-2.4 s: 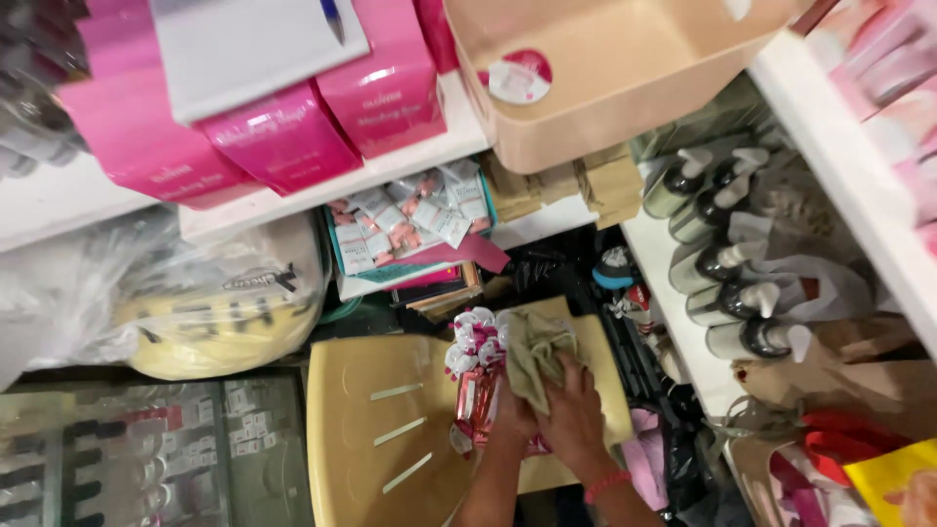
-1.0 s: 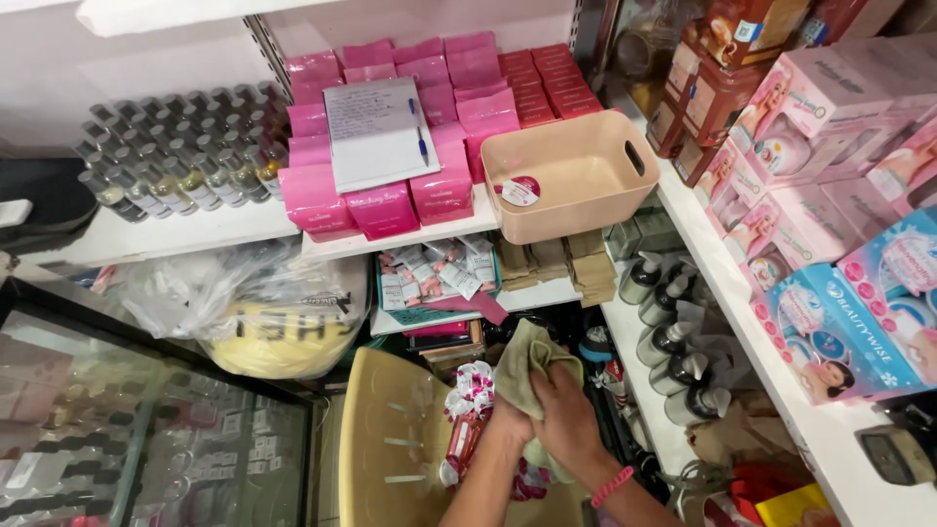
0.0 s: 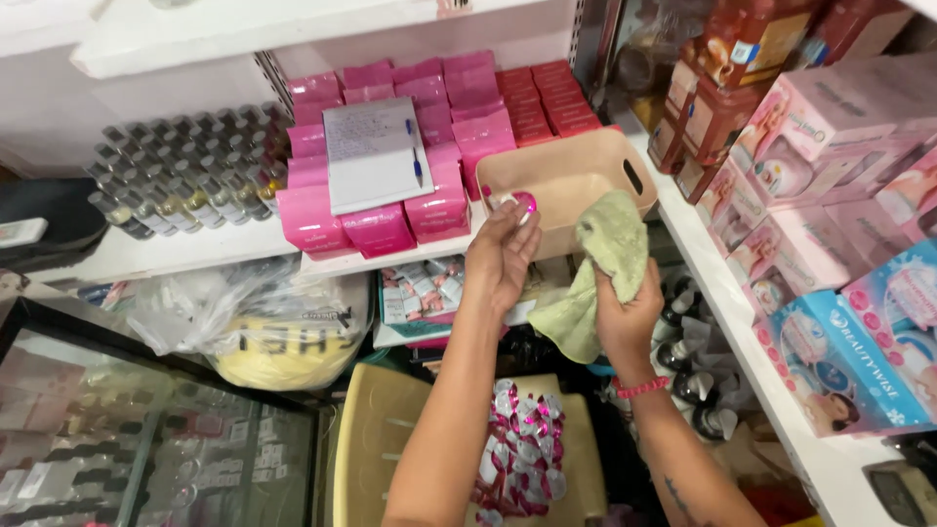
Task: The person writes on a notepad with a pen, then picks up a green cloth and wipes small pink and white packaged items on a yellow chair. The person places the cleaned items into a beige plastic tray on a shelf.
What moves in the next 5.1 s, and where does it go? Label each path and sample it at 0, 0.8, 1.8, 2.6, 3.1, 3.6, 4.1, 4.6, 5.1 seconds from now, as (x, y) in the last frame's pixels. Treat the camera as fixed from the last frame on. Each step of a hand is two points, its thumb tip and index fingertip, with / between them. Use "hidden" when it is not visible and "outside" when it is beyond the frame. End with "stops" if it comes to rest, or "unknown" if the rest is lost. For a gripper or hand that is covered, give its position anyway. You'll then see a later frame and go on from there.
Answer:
green cloth: (603, 271) (576, 440) (574, 442) (546, 385) (520, 397) (538, 379) (548, 379) (598, 335) (620, 334)
pink and white sachet: (518, 206) (505, 226) stops
pink and white sachet: hidden hidden (526, 433) (524, 409) hidden hidden hidden (534, 338) (537, 207)
left hand: (513, 218)/(514, 203) (533, 444)/(531, 441) (540, 425)/(540, 427) (520, 401)/(526, 392) (496, 374)/(516, 364) (511, 364)/(533, 357) (521, 370)/(548, 361) (516, 314)/(551, 307) (528, 182)/(540, 197)
right hand: (601, 263)/(614, 247) (571, 434)/(582, 425) (582, 424)/(587, 418) (547, 410)/(550, 385) (523, 430)/(512, 397) (543, 412)/(536, 373) (555, 410)/(543, 379) (599, 365)/(601, 330) (618, 337)/(621, 311)

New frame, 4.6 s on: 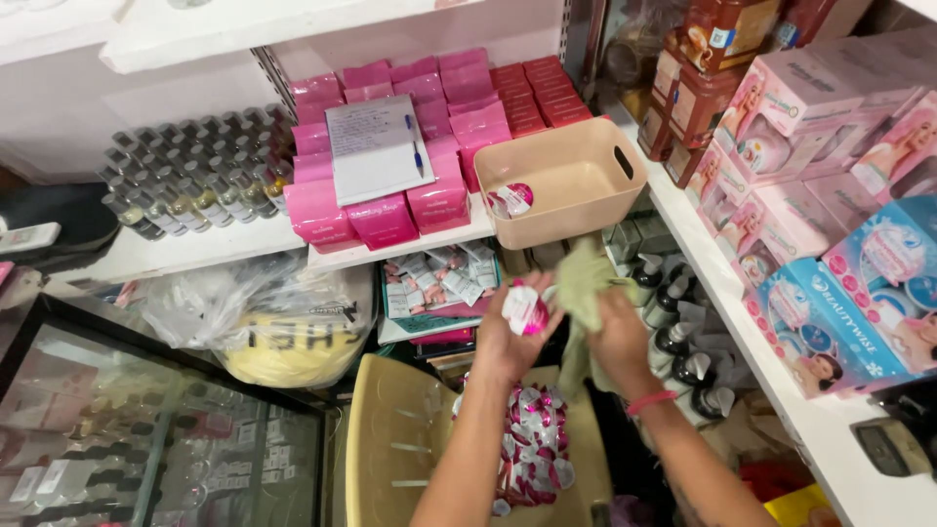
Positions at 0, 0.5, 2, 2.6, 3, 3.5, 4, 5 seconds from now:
green cloth: (583, 300) (601, 295) (563, 431) (553, 419) (553, 385) (558, 377) (570, 365) (582, 295)
pink and white sachet: (524, 309) (525, 190) hidden hidden (581, 214) stops
pink and white sachet: hidden hidden hidden (530, 437) (537, 425) (545, 415) (552, 398) (510, 218)
left hand: (505, 282)/(538, 275) (514, 162)/(527, 177) (533, 400)/(524, 377) (525, 419)/(536, 418) (523, 394)/(542, 388) (529, 380)/(552, 374) (538, 366)/(560, 359) (524, 211)/(496, 195)
right hand: (584, 329)/(585, 295) (600, 298)/(601, 273) (563, 422)/(569, 413) (551, 425)/(560, 413) (547, 414)/(549, 389) (561, 417)/(558, 387) (569, 405)/(567, 372) (578, 288)/(584, 271)

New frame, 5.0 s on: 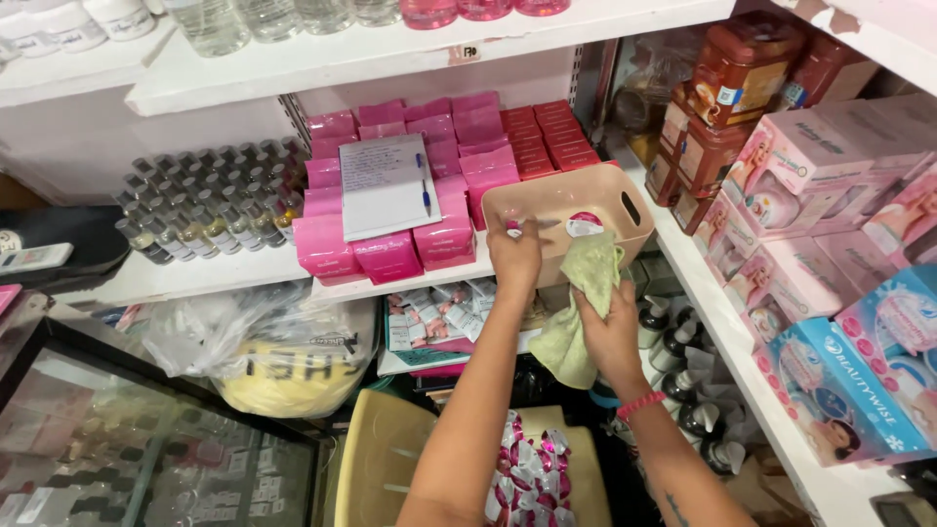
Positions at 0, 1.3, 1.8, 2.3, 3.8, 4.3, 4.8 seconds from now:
green cloth: (583, 300) (587, 467) (594, 469) (567, 442) (562, 403) (607, 345) (590, 331)
pink and white sachet: (514, 228) hidden hidden (533, 263) stops
pink and white sachet: hidden hidden (554, 435) hidden (542, 427) (542, 345) (526, 217)
left hand: (527, 217)/(500, 202) (562, 435)/(548, 416) (566, 429)/(557, 421) (541, 445)/(559, 437) (525, 410)/(547, 400) (514, 335)/(538, 318) (508, 231)/(525, 226)
right hand: (579, 294)/(585, 277) (585, 460)/(596, 447) (595, 462)/(603, 455) (564, 483)/(560, 451) (564, 436)/(563, 404) (600, 372)/(601, 344) (584, 342)/(584, 317)

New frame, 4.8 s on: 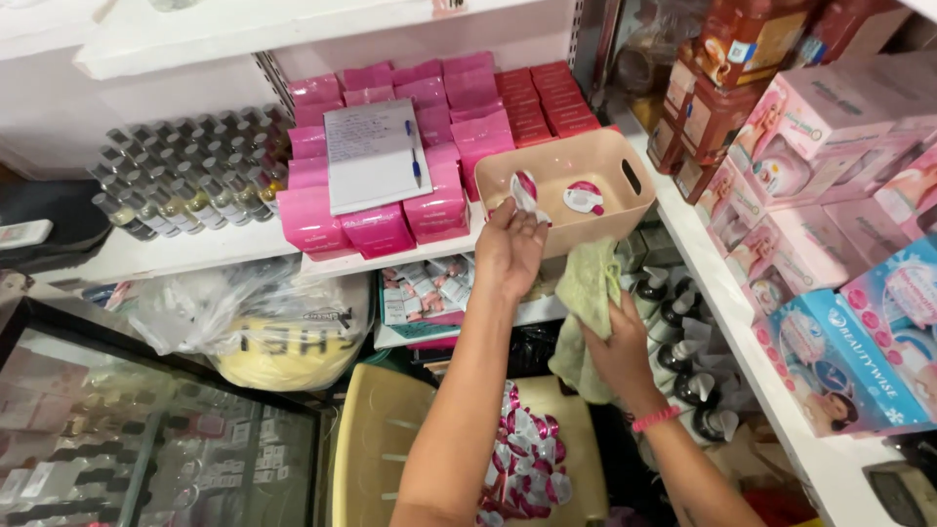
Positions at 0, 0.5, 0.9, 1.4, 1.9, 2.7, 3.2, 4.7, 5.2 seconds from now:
green cloth: (589, 307) (587, 308) (608, 471) (590, 484) (588, 488) (526, 434) (537, 489) (592, 337) (587, 312)
pink and white sachet: (524, 192) (554, 235) stops
pink and white sachet: hidden hidden hidden hidden (542, 464) (508, 438) (475, 413) (517, 301) (544, 229)
left hand: (505, 204)/(523, 200) (512, 287)/(527, 278) (542, 447)/(542, 440) (569, 447)/(538, 452) (545, 454)/(539, 457) (492, 419)/(520, 413) (465, 399)/(491, 398) (509, 297)/(520, 284) (515, 258)/(504, 243)
right hand: (582, 319)/(583, 293) (577, 330)/(582, 303) (601, 463)/(611, 445) (587, 482)/(595, 463) (589, 482)/(594, 471) (520, 473)/(521, 438) (531, 469)/(537, 446) (585, 354)/(589, 318) (583, 317)/(586, 293)

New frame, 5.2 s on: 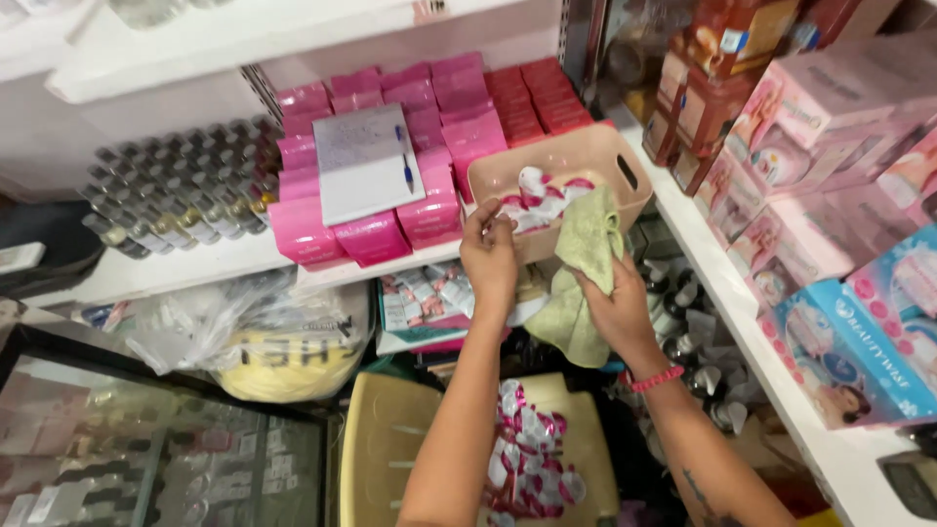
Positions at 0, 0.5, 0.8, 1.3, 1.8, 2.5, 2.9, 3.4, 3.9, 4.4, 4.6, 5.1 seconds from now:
green cloth: (583, 266) (590, 388) (581, 439) (573, 434) (569, 399) (533, 422) (563, 406) (541, 415) (576, 317) (581, 280) (596, 364) (591, 447)
pink and white sachet: hidden hidden hidden hidden (541, 419) (526, 410) (517, 404) (505, 359) (510, 202) (519, 195) stops
left hand: (506, 218)/(494, 205) (528, 376)/(525, 370) (534, 417)/(531, 401) (535, 408)/(535, 385) (537, 404)/(552, 397) (512, 395)/(536, 388) (517, 388)/(525, 382) (491, 350)/(505, 349) (496, 205)/(478, 189) (513, 289)/(509, 270) (521, 358)/(521, 343) (546, 440)/(543, 419)
right hand: (578, 273)/(581, 248) (583, 396)/(590, 377) (577, 433)/(583, 419) (571, 435)/(574, 413) (557, 416)/(564, 400) (540, 459)/(535, 432) (557, 429)/(558, 408) (545, 430)/(547, 391) (572, 318)/(577, 297) (570, 310)/(574, 282) (594, 389)/(599, 362) (589, 460)/(591, 439)

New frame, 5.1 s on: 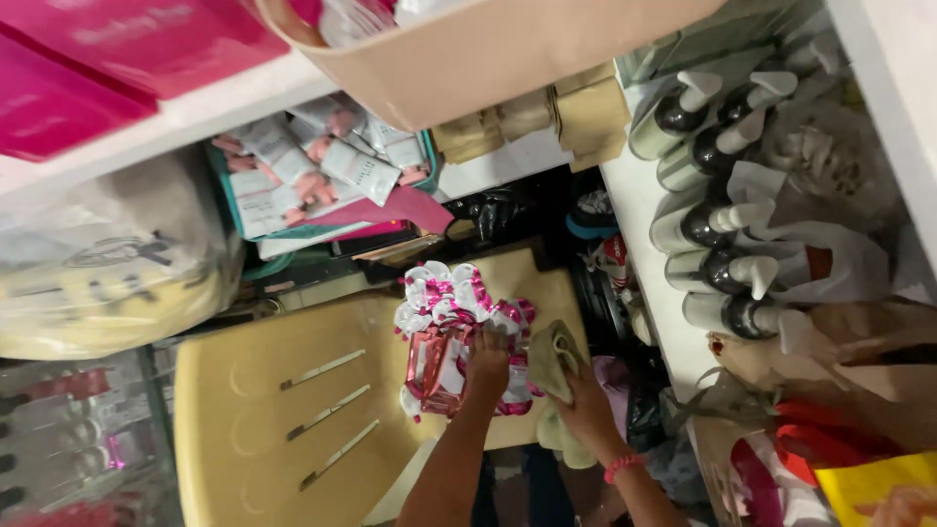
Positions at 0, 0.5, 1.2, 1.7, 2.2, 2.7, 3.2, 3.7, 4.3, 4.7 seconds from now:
green cloth: (556, 378) (564, 365) (487, 386) (476, 410) (512, 437) (562, 269) (577, 265) (573, 380) (562, 363) (565, 376)
pink and white sachet: hidden (492, 329) hidden hidden (428, 301) outside outside outside hidden hidden
left hand: (502, 354)/(498, 330) (503, 334)/(496, 323) (452, 367)/(487, 357) (430, 366)/(467, 350) (355, 293)/(432, 257) outside (373, 192)/(428, 177) (508, 349)/(495, 335) (520, 324)/(509, 297) (511, 336)/(494, 309)
right hand: (552, 393)/(558, 367) (557, 369)/(563, 348) (498, 435)/(484, 395) (473, 443)/(467, 397) (515, 454)/(507, 404) (560, 253)/(571, 194) (549, 294)/(557, 243) (567, 375)/(573, 359) (557, 367)/(561, 349) (559, 377)/(562, 354)

